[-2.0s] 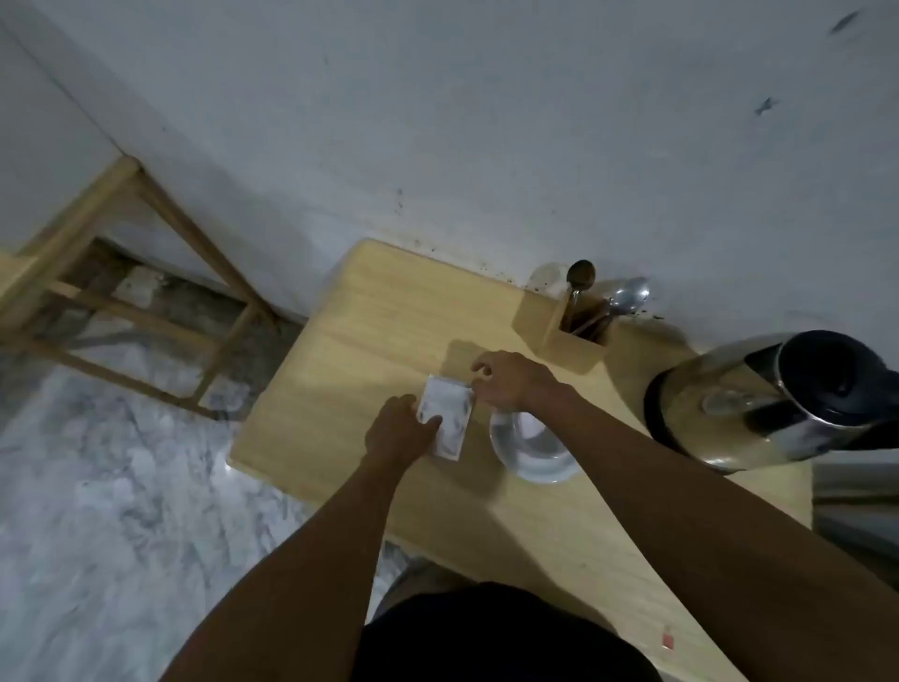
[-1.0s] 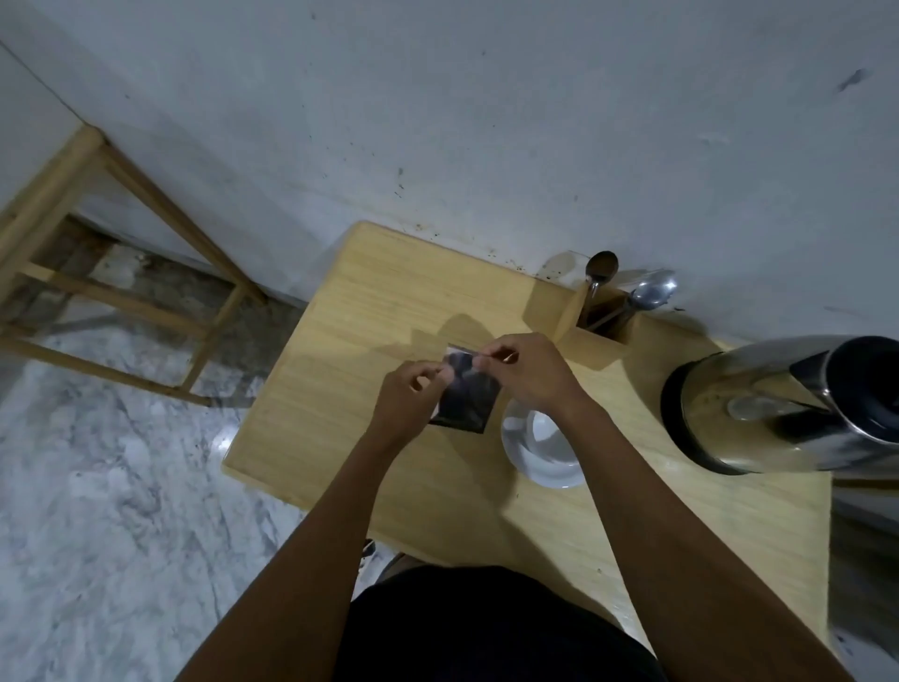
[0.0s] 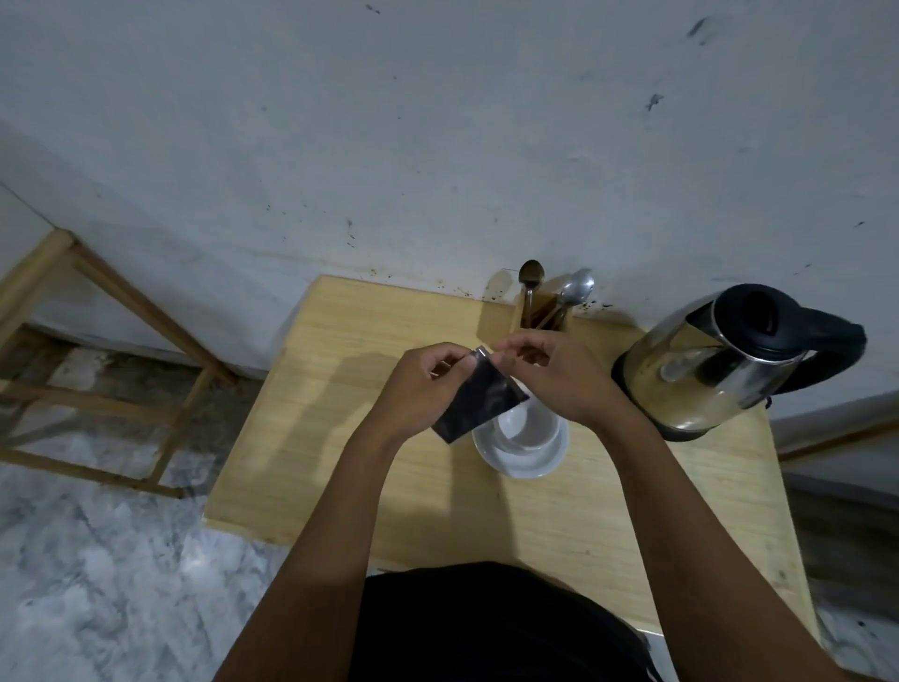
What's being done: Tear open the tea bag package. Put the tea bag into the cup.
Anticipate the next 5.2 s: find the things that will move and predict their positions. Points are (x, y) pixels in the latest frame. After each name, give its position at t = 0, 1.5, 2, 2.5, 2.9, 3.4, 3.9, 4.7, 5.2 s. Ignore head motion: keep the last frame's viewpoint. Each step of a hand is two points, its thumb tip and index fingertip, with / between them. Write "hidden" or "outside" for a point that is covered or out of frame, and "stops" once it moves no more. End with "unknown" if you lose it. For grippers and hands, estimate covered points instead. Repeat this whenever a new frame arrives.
silver foil tea sachet: (478, 397) (477, 403) (475, 398) (463, 398) (454, 395) (442, 377) (411, 379) (406, 389) (523, 390)
narrow foil sachet strip: hidden hidden hidden hidden (474, 391) (491, 363) (499, 409) (430, 428) (430, 428)
left hand: (473, 354)/(483, 366) (474, 344)/(489, 359) (478, 342)/(494, 359) (465, 341)/(485, 354) (455, 339)/(474, 351) (427, 332)/(442, 331) (389, 341)/(404, 335) (384, 354)/(400, 353) (502, 366)/(514, 372)
right hand: (495, 354)/(491, 351) (490, 358)/(486, 353) (498, 353)/(491, 353) (492, 341)/(486, 345) (499, 364)/(495, 360) (526, 374)/(519, 369) (507, 382)/(516, 359) (452, 346)/(445, 352) (544, 388)/(539, 374)

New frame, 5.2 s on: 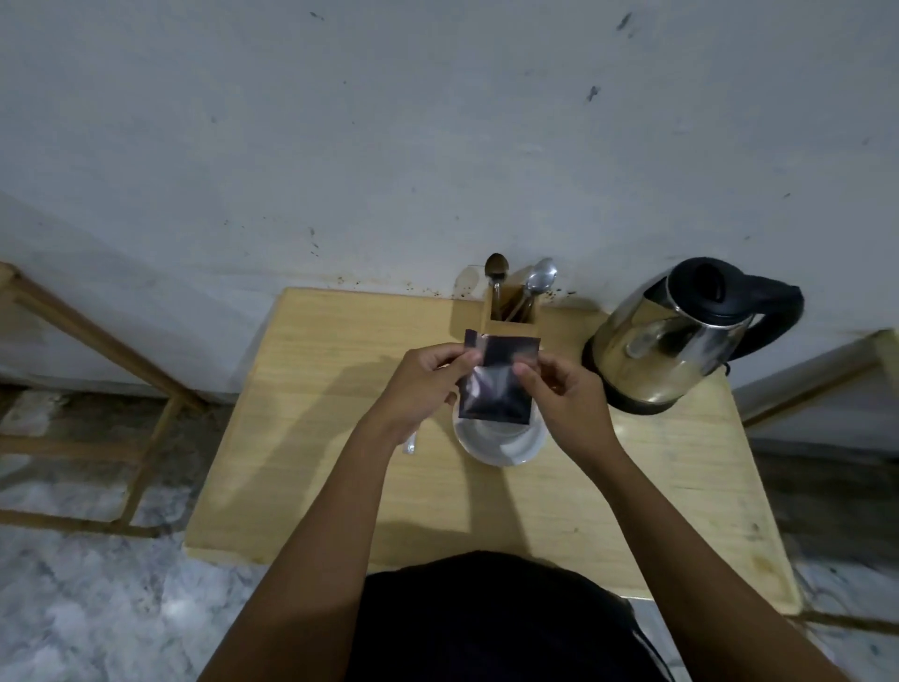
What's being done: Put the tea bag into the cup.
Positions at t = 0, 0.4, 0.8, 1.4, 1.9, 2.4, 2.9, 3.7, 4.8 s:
silver foil tea sachet: (499, 377) (556, 386) (547, 411) (539, 395) (524, 390) (521, 398) (513, 392) stops
left hand: (476, 355)/(489, 360) (497, 367)/(500, 360) (463, 417)/(462, 406) (464, 416)/(465, 405) (467, 415)/(467, 407) (467, 414)/(466, 406) (486, 383)/(490, 382) (477, 387)/(479, 380) (485, 387)/(489, 379)
right hand: (518, 372)/(513, 360) (564, 419)/(565, 424) (562, 436)/(564, 417) (556, 382)/(561, 392) (540, 370)/(539, 370) (527, 372)/(528, 370) (519, 370)/(520, 362) (543, 367)/(540, 366) (547, 381)/(546, 383)

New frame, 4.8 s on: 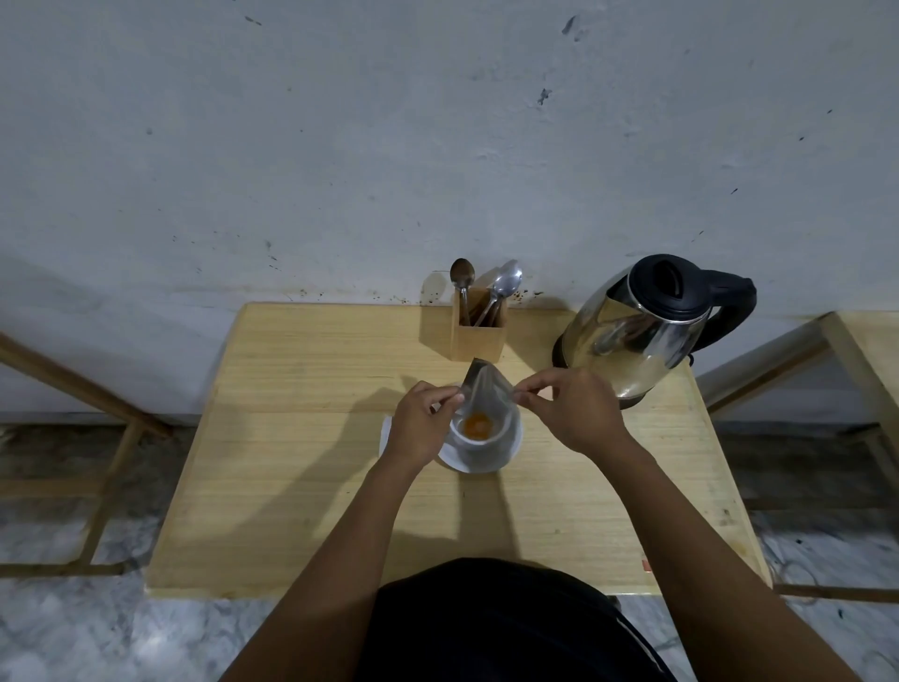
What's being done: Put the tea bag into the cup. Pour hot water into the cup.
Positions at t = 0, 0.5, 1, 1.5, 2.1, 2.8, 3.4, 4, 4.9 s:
silver foil tea sachet: (487, 394) (487, 391) (486, 379) (488, 382) (407, 394) (397, 446) (384, 432) stops
left hand: (457, 396)/(461, 387) (447, 396)/(454, 394) (450, 389)/(455, 388) (446, 380)/(448, 377) (390, 393)/(390, 416) (405, 459)/(394, 432) (436, 415)/(430, 409) (445, 413)/(450, 427) (451, 413)/(449, 425)
right hand: (518, 386)/(517, 388) (520, 383)/(519, 385) (524, 382)/(521, 382) (526, 386)/(525, 384) (472, 432)/(481, 386) (463, 440)/(489, 385) (512, 411)/(537, 375) (723, 301)/(746, 282) (691, 293)/(732, 303)

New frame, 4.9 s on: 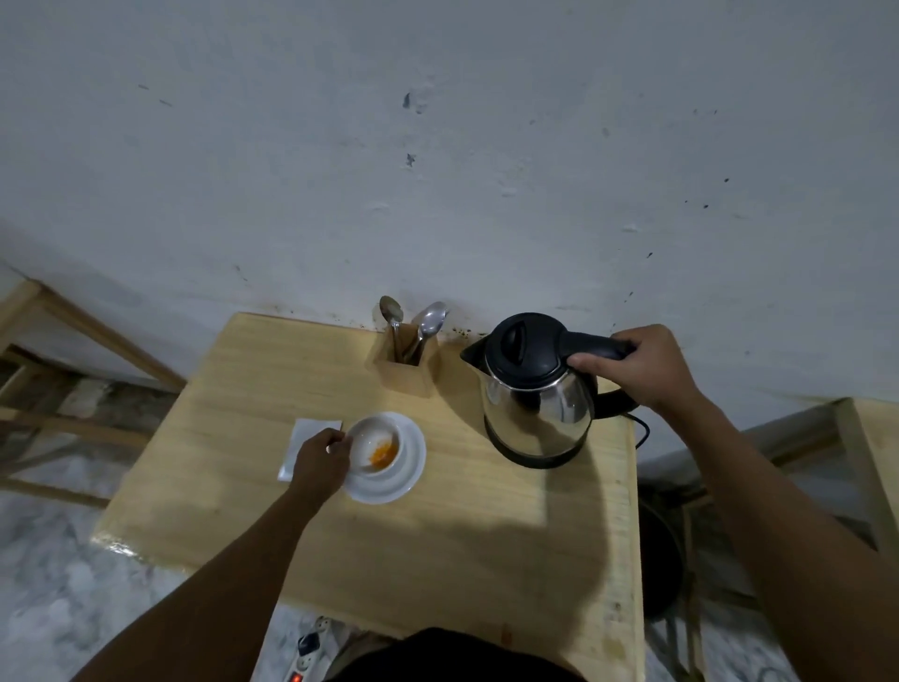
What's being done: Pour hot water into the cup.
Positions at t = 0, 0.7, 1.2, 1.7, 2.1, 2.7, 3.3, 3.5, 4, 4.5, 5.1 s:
steel electric kettle with black handle: (538, 389) (470, 413) (442, 429) (433, 432) (444, 446) (451, 450) (452, 454) (451, 453) (445, 451) (449, 450) (521, 409)
right hand: (570, 361)/(618, 377) (422, 382)/(505, 371) (361, 396)/(434, 374) (349, 400)/(399, 361) (359, 403)/(416, 367) (365, 404)/(424, 368) (366, 406)/(423, 370) (365, 406)/(421, 370) (362, 402)/(423, 369) (390, 401)/(475, 394) (555, 365)/(608, 408)

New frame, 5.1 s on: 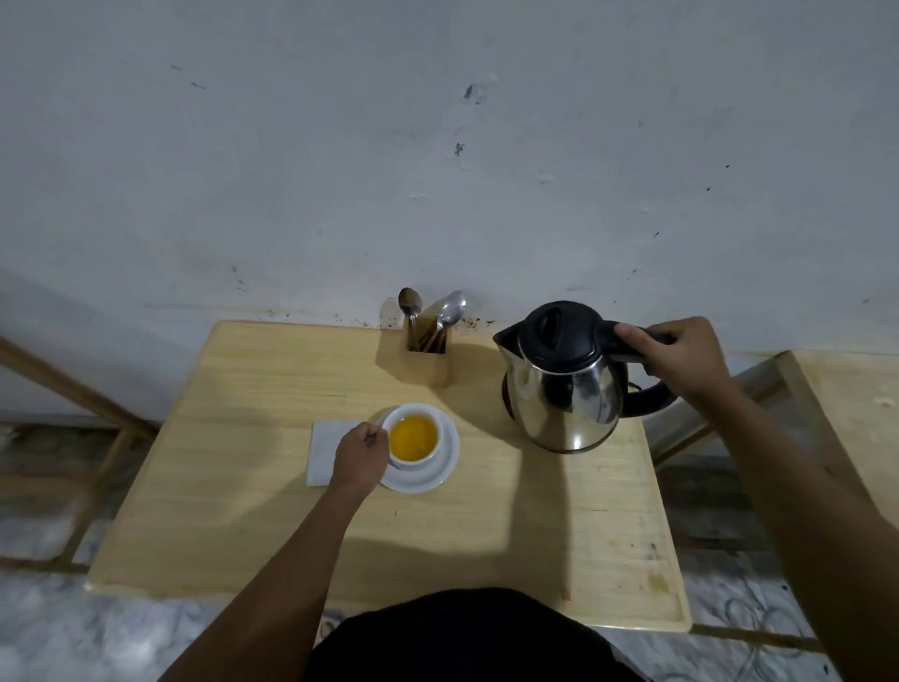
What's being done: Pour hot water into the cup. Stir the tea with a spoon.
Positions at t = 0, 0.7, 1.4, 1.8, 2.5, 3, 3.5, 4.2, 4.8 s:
small metal spoon: (410, 315) (410, 315) (410, 315) (410, 315) (414, 312) (431, 330) (445, 432) (444, 432) (443, 439)
right hand: (617, 326)/(648, 365) (623, 311)/(642, 348) (643, 300)/(642, 348) (563, 300)/(563, 299) (415, 291)/(422, 291) (455, 285)/(455, 279) (441, 433)/(425, 439) (444, 439)/(438, 455) (459, 463)/(448, 448)

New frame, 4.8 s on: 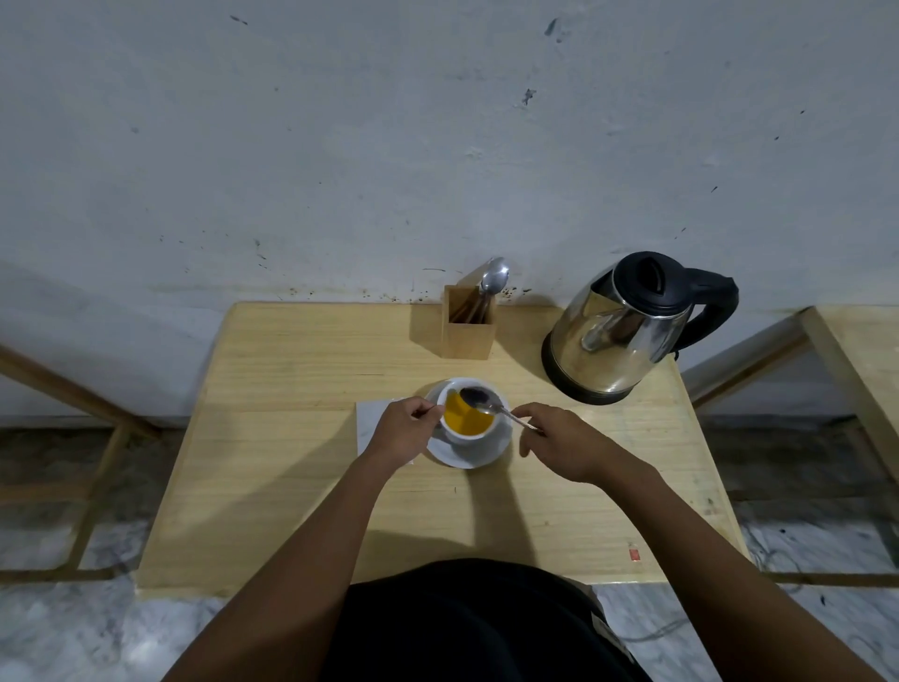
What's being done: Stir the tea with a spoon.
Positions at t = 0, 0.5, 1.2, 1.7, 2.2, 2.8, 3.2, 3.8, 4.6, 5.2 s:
small metal spoon: (501, 411) (504, 414) (486, 409) (481, 397) (472, 403) (471, 403) (487, 414) (498, 410) (510, 403) (519, 401)
right hand: (527, 433)/(510, 420) (526, 408)/(512, 399) (505, 383)/(512, 389) (504, 379)/(509, 386) (490, 387)/(496, 393) (492, 390)/(494, 393) (511, 402)/(508, 406) (526, 436)/(519, 419) (541, 428)/(528, 421) (543, 438)/(528, 430)

